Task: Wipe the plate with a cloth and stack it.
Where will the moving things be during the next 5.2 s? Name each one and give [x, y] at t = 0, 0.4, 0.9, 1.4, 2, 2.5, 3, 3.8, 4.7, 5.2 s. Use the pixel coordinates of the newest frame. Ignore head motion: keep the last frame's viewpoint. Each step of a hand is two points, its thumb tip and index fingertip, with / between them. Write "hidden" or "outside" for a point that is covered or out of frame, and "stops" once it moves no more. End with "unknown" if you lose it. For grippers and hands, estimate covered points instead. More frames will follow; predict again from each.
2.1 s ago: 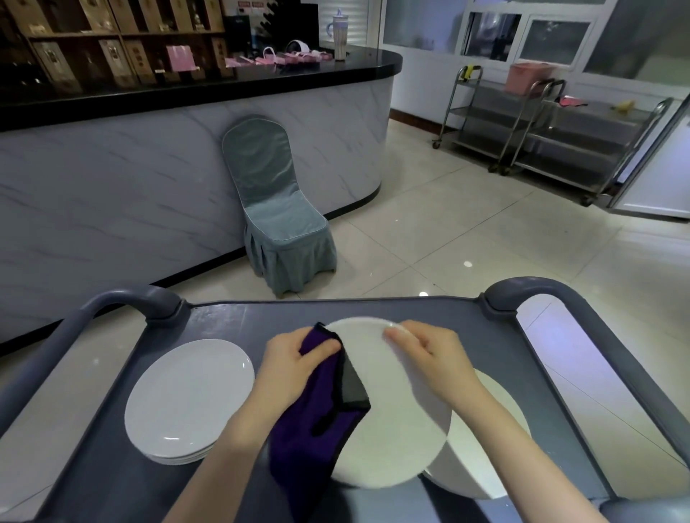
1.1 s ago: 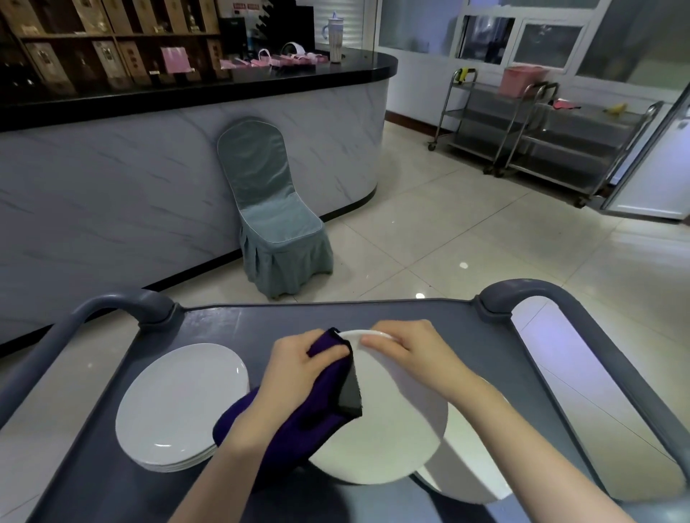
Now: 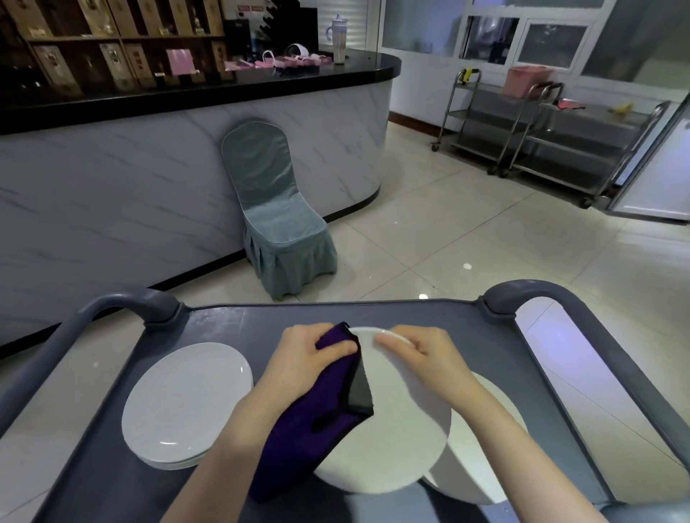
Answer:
white round plate: [375, 411] [346, 337] [361, 375] [368, 400] [349, 345] [352, 334] [355, 342] [375, 317] [389, 367] [388, 386]
purple and gray cloth: [313, 412] [324, 407] [301, 408] [303, 409] [317, 407] [327, 415] [297, 399] [330, 373] [334, 407] [322, 401]
left hand: [355, 342]/[346, 355] [286, 327]/[298, 338] [307, 327]/[313, 338] [337, 338]/[331, 349] [295, 328]/[302, 333] [301, 338]/[311, 342] [294, 318]/[304, 329] [379, 342]/[365, 290] [376, 336]/[369, 289] [369, 338]/[368, 292]
right hand: [374, 333]/[395, 359] [405, 323]/[394, 336] [383, 304]/[399, 332] [367, 326]/[374, 347] [394, 314]/[397, 320] [416, 311]/[413, 342] [379, 397]/[359, 363] [389, 323]/[360, 338] [386, 336]/[366, 359] [431, 330]/[402, 336]

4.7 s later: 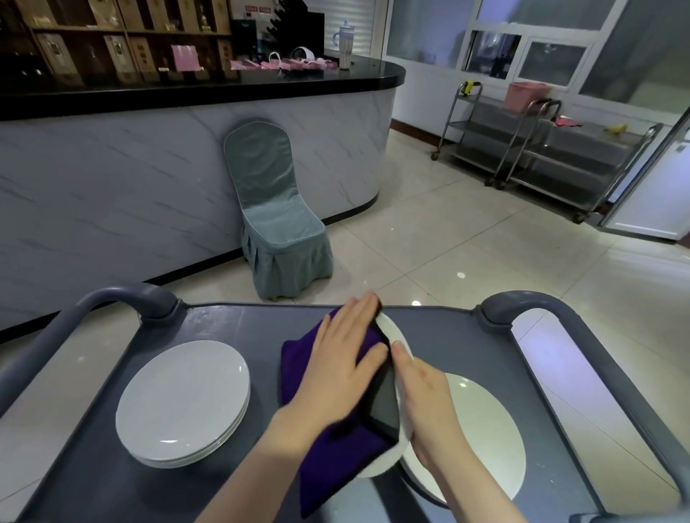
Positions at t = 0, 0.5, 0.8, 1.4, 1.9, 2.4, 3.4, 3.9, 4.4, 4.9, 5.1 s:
white round plate: [392, 372] [390, 390] [403, 375] [394, 340] [394, 320] [387, 321] [355, 327] [382, 343] [382, 344] [384, 343] [374, 353]
purple and gray cloth: [336, 410] [324, 404] [304, 398] [296, 398] [305, 408] [307, 412] [342, 392] [317, 405] [313, 391] [317, 384] [324, 380]
left hand: [380, 341]/[374, 294] [373, 342]/[373, 297] [349, 350]/[347, 304] [347, 384]/[335, 332] [359, 400]/[355, 344] [366, 422]/[372, 357] [391, 350]/[397, 302] [369, 378]/[364, 331] [370, 390]/[370, 335] [372, 385]/[370, 328] [388, 371]/[388, 321]
right hand: [390, 341]/[370, 363] [434, 337]/[405, 342] [456, 327]/[423, 331] [452, 306]/[428, 310] [451, 300]/[430, 299] [443, 304]/[420, 305] [409, 329]/[384, 323] [431, 321]/[403, 321] [433, 321]/[405, 320] [435, 320]/[406, 321] [415, 338]/[386, 336]

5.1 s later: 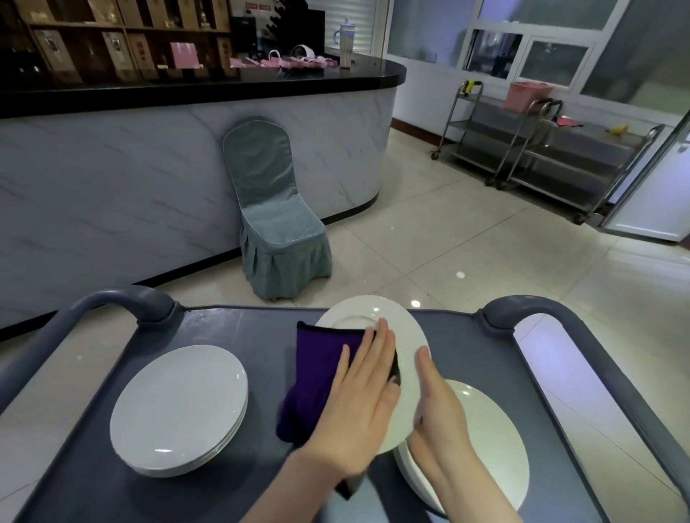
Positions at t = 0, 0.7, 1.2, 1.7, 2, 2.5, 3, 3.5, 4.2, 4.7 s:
white round plate: [375, 361] [302, 357] [218, 384] [179, 401] stops
white round plate: [472, 448] [472, 448] [472, 448] [472, 448] [472, 448] [472, 448] [472, 448] [456, 449] [426, 421] [389, 409]
purple and gray cloth: [323, 388] [314, 424] [314, 424] [314, 424] [314, 424] [314, 424] [314, 424] [314, 424] [314, 424] [310, 431]
left hand: [389, 382]/[390, 329] [262, 341]/[272, 329] [148, 401]/[151, 377] [108, 433]/[121, 407] [108, 436]/[121, 425] [116, 414]/[120, 391] [352, 407]/[356, 400] [413, 442]/[410, 406] [379, 409]/[378, 385] [299, 374]/[295, 359]
right hand: [418, 348]/[387, 345] [313, 389]/[300, 380] [280, 375]/[278, 351] [243, 395]/[232, 376] [240, 397]/[235, 377] [252, 380]/[253, 366] [425, 416]/[428, 398] [504, 464]/[518, 437] [471, 404]/[468, 390] [435, 378]/[433, 405]

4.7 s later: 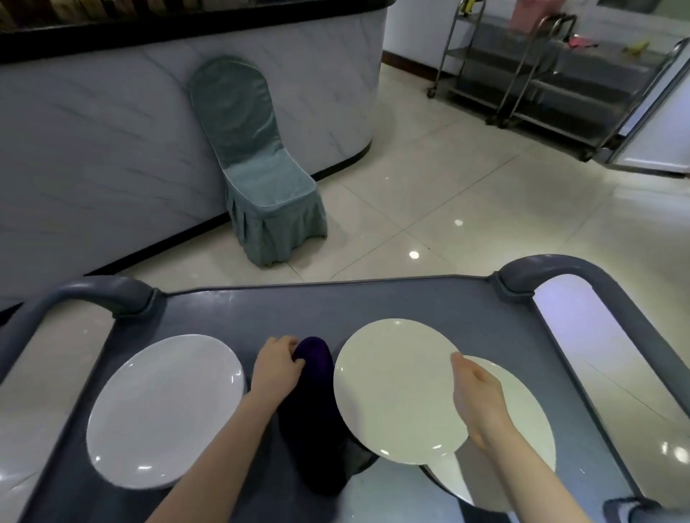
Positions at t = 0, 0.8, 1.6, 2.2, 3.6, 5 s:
white round plate: [402, 390] [387, 393] [394, 354] [387, 355] [413, 396] [426, 393]
purple and gray cloth: [318, 415] [301, 377] [379, 405] [368, 400] [339, 426] [336, 438]
left hand: [301, 360]/[296, 342] [298, 288]/[284, 307] [404, 432]/[413, 411] [419, 401]/[435, 352] [412, 387]/[412, 327] [345, 344]/[351, 355]
right hand: [452, 357]/[450, 384] [435, 348]/[447, 380] [459, 340]/[464, 374] [457, 344]/[439, 369] [454, 363]/[429, 376] [483, 338]/[471, 342]

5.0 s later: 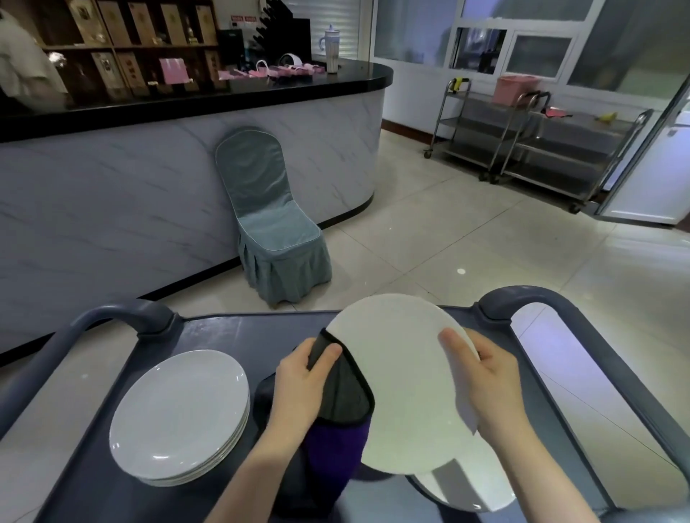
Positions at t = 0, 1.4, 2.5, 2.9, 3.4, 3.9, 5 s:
white round plate: [399, 383] [370, 366] [383, 393] [391, 423] [369, 344] [388, 381] [375, 440]
purple and gray cloth: [326, 426] [308, 412] [309, 431] [311, 437] [303, 416] [295, 413] [297, 444]
left hand: [335, 344]/[339, 352] [306, 329]/[312, 345] [318, 353]/[315, 377] [349, 350]/[343, 367] [301, 328]/[311, 348] [325, 334]/[331, 350] [347, 366]/[339, 380]
right hand: [442, 335]/[431, 337] [424, 332]/[420, 335] [413, 328]/[414, 354] [390, 345]/[398, 369] [427, 318]/[421, 325] [410, 314]/[418, 342] [368, 363]/[392, 392]

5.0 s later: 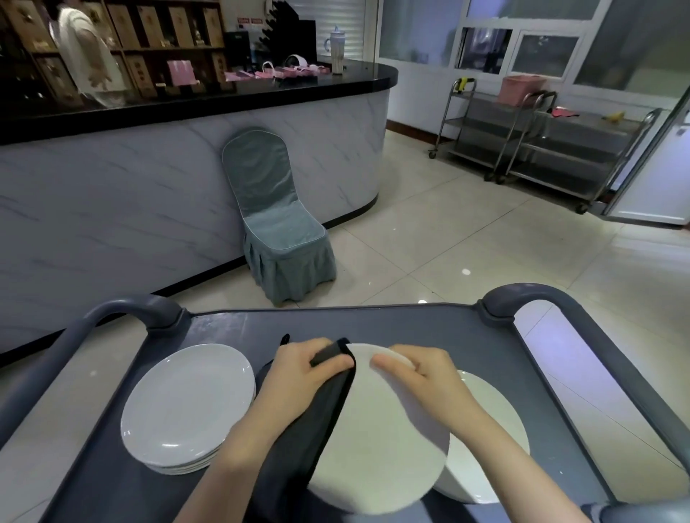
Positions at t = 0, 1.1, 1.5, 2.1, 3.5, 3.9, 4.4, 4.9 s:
white round plate: [377, 428] [362, 369] [359, 362] [363, 371] [355, 328] [386, 342] [378, 362] [372, 372]
purple and gray cloth: [302, 431] [297, 418] [285, 415] [302, 423] [321, 400] [314, 384] [309, 392] [321, 399]
left hand: [350, 357]/[342, 370] [297, 327]/[305, 343] [302, 317]/[304, 337] [299, 334]/[308, 353] [326, 287]/[322, 274] [367, 322]/[353, 276] [354, 318]/[346, 275] [339, 307]/[338, 274]
right hand: [371, 354]/[394, 381] [393, 305]/[417, 338] [387, 304]/[385, 305] [400, 313]/[421, 343] [357, 349]/[338, 355] [387, 318]/[367, 350] [386, 326]/[372, 367] [388, 326]/[371, 354]

